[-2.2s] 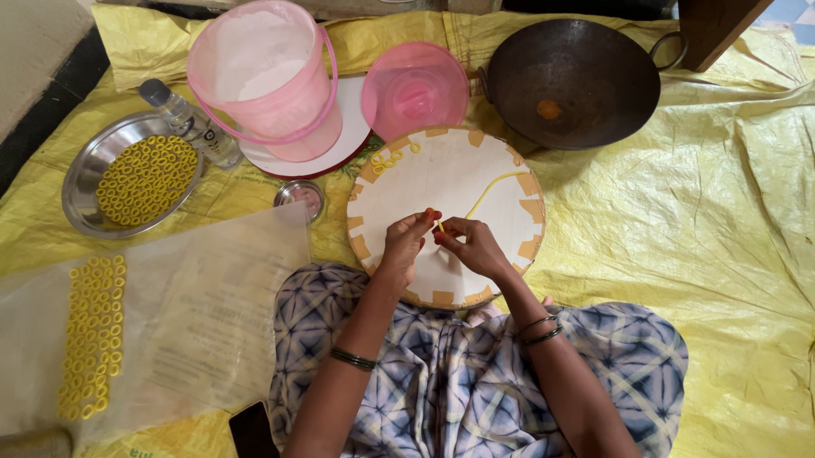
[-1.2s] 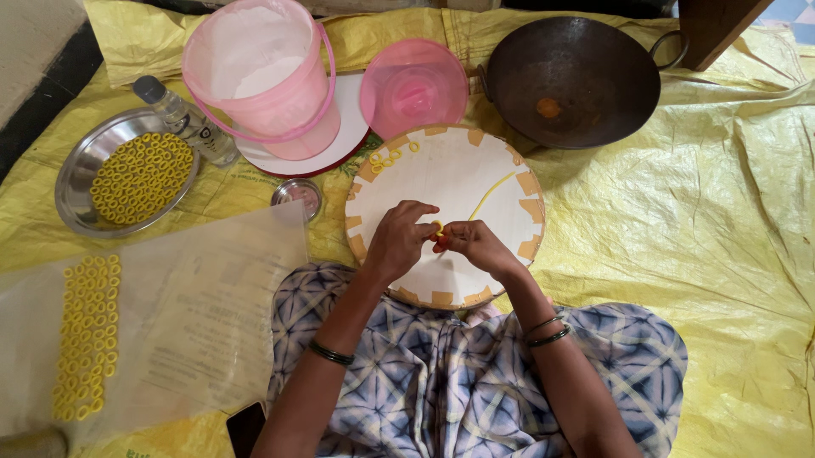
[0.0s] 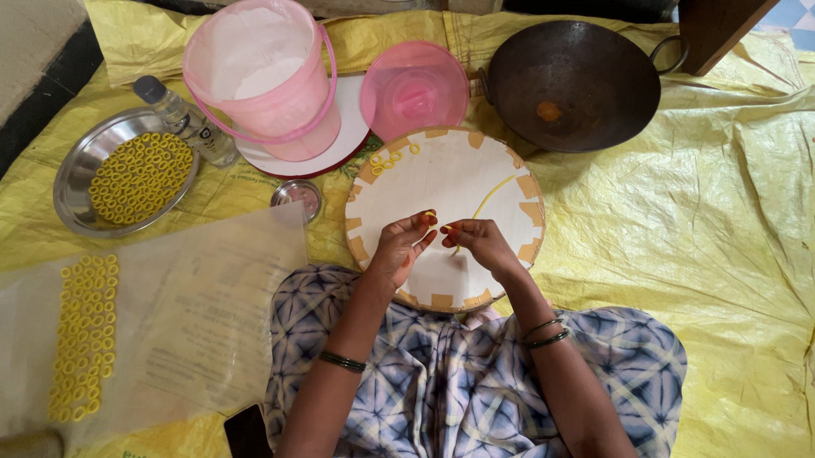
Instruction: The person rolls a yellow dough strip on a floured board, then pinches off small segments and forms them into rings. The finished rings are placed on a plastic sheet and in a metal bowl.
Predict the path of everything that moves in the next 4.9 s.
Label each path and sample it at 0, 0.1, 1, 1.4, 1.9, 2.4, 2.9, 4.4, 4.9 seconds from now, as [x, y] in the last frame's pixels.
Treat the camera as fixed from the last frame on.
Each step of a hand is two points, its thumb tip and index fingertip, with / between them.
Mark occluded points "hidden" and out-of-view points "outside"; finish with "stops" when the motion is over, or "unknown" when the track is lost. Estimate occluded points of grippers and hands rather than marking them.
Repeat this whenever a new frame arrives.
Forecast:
yellow dough ring: [430, 220] [431, 220] [430, 219] [431, 216] [436, 219] [438, 221] [439, 226] hidden [376, 179]
left hand: [426, 221]/[431, 217] [426, 220]/[431, 217] [422, 215]/[430, 213] [425, 211]/[434, 211] [430, 213]/[435, 212] [435, 221]/[439, 227] [436, 220]/[442, 217] [381, 181]/[377, 187] [377, 179]/[371, 182]
right hand: [451, 235]/[443, 231] [450, 235]/[443, 231] [445, 229]/[443, 217] [452, 224]/[448, 211] [452, 228]/[442, 220] [452, 224]/[439, 210] [451, 226]/[439, 214] [458, 219]/[451, 219] [459, 216]/[452, 216]

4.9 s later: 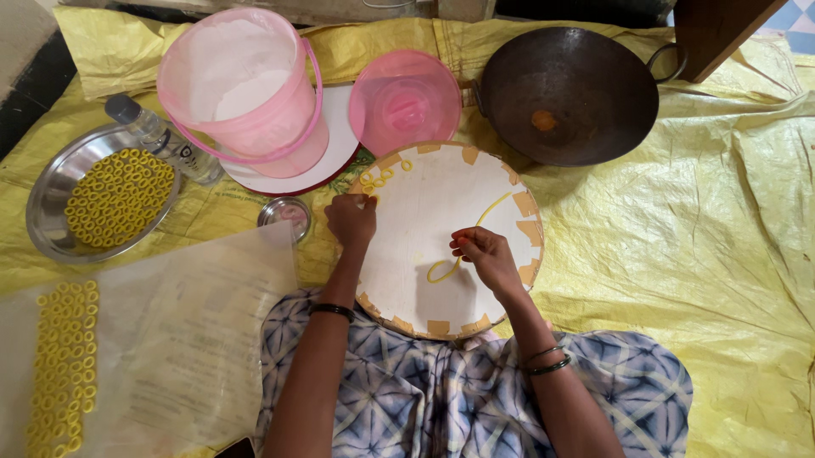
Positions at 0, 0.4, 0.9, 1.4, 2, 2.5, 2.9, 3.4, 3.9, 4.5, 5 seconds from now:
long yellow dough strip: [479, 223] [483, 224] [478, 242] [479, 245] [479, 244] [488, 235] stops
left hand: [373, 200]/[367, 203] [421, 242]/[423, 234] [450, 263]/[449, 261] [418, 255]/[415, 257] [437, 277]/[435, 270] [442, 256]/[449, 257] [446, 257]/[450, 253] [438, 251]/[444, 253] [452, 258]/[453, 262] [450, 257]/[452, 251] [437, 245]/[450, 250]
right hand: [462, 240]/[454, 238] [471, 247]/[466, 239] [479, 255]/[474, 248] [444, 287]/[443, 277] [452, 271]/[451, 263] [464, 263]/[459, 249] [464, 261]/[463, 252] stops

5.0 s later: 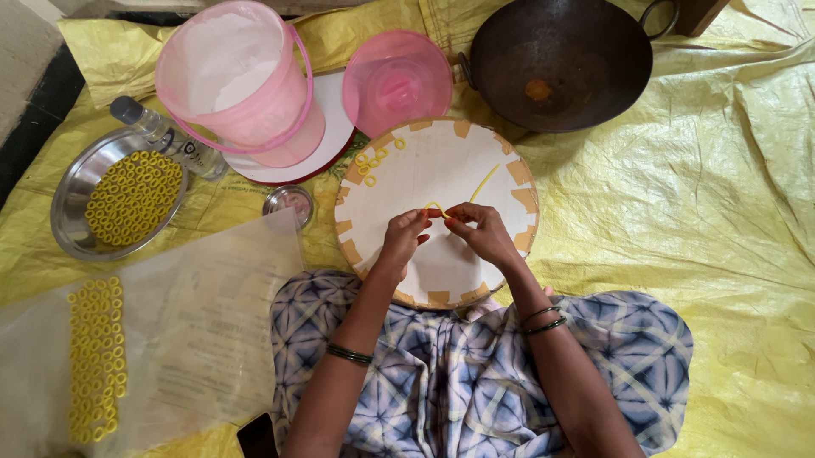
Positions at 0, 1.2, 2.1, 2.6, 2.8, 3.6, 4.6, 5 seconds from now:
yellow dough ring: hidden [443, 215] [426, 211] [422, 207] [417, 206] [346, 200] [359, 199] [359, 199]
left hand: [425, 212]/[439, 216] [436, 225]/[444, 215] [419, 214]/[425, 213] [415, 211]/[421, 209] [407, 208]/[414, 205] [354, 206]/[348, 201] [439, 227]/[440, 222] [429, 215]/[433, 216]
right hand: [447, 221]/[447, 215] [448, 227]/[443, 228] [447, 223]/[446, 220] [447, 223]/[446, 221] [447, 223]/[445, 220] [443, 228]/[443, 223] [438, 240]/[445, 212] [448, 230]/[448, 220]

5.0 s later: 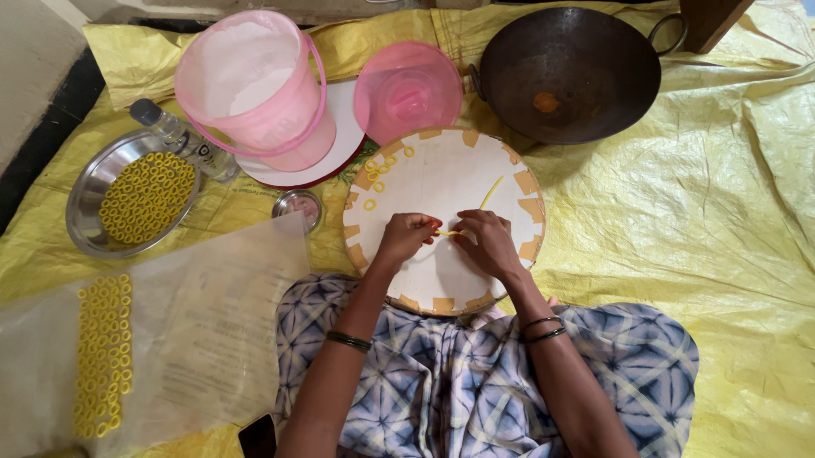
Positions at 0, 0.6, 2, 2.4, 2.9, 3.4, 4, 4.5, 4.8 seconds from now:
long yellow dough strip: [483, 206] [481, 207] [448, 229] [446, 231] [451, 238] [452, 242] [462, 243] stops
right hand: [455, 238]/[455, 228] [456, 229]/[458, 220] [448, 235]/[447, 227] [448, 237]/[447, 232] [451, 237]/[446, 237] [450, 238]/[445, 243] [458, 228]/[452, 229] stops

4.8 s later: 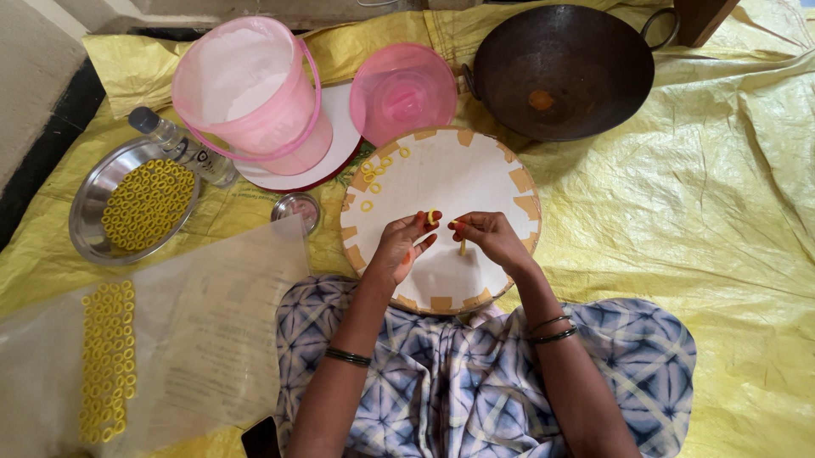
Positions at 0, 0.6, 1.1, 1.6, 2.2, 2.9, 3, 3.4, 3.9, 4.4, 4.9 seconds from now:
long yellow dough strip: [462, 242] [462, 245] [460, 248] [456, 244] [452, 228] [450, 222] [449, 221] [447, 229] [456, 236] [471, 245] [472, 241]
yellow dough ring: [432, 218] [379, 223] stops
left hand: [422, 216]/[432, 216] [384, 226]/[380, 223] [400, 226]/[399, 223] [450, 239]/[449, 236] [439, 237]/[442, 238] [436, 215]/[445, 210] [436, 215]/[443, 208] [439, 220]/[443, 212] [443, 233]/[446, 222] [438, 226]/[437, 223] [427, 213]/[435, 221]
right hand: [456, 227]/[451, 227] [456, 230]/[451, 230] [452, 233]/[448, 229] [448, 251]/[452, 220] [456, 233]/[457, 227] [451, 233]/[448, 226] [451, 234]/[448, 227] [451, 235]/[444, 232] [454, 237]/[448, 237] [459, 229]/[455, 228] [462, 223]/[459, 224]

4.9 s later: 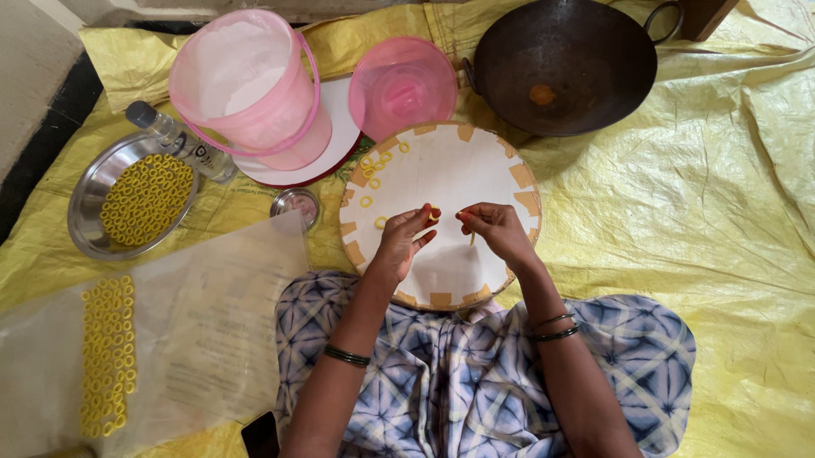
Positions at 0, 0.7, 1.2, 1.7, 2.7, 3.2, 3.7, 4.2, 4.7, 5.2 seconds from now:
long yellow dough strip: [471, 235] [471, 236] [470, 236] [471, 236] [462, 234] [466, 234] [463, 233] [457, 217] [457, 225] [459, 223]
yellow dough ring: [433, 215] [435, 211] [439, 213] [388, 213] [444, 210] [448, 211] [396, 198] [398, 189] stops
left hand: [426, 207]/[434, 215] [437, 220]/[441, 210] [431, 214]/[439, 212] [395, 217]/[387, 215] [439, 213]/[441, 213] [442, 215]/[447, 212] [395, 204]/[394, 197] [392, 211]/[394, 203] [444, 222]/[450, 218] [446, 227]/[452, 231]
right hand: [461, 217]/[458, 218] [461, 217]/[457, 218] [461, 217]/[457, 218] [461, 218]/[458, 220] [452, 217]/[443, 199] [452, 214]/[448, 212] [457, 217]/[453, 214] [461, 226]/[474, 224] [464, 225]/[467, 223] [468, 230]/[464, 221]

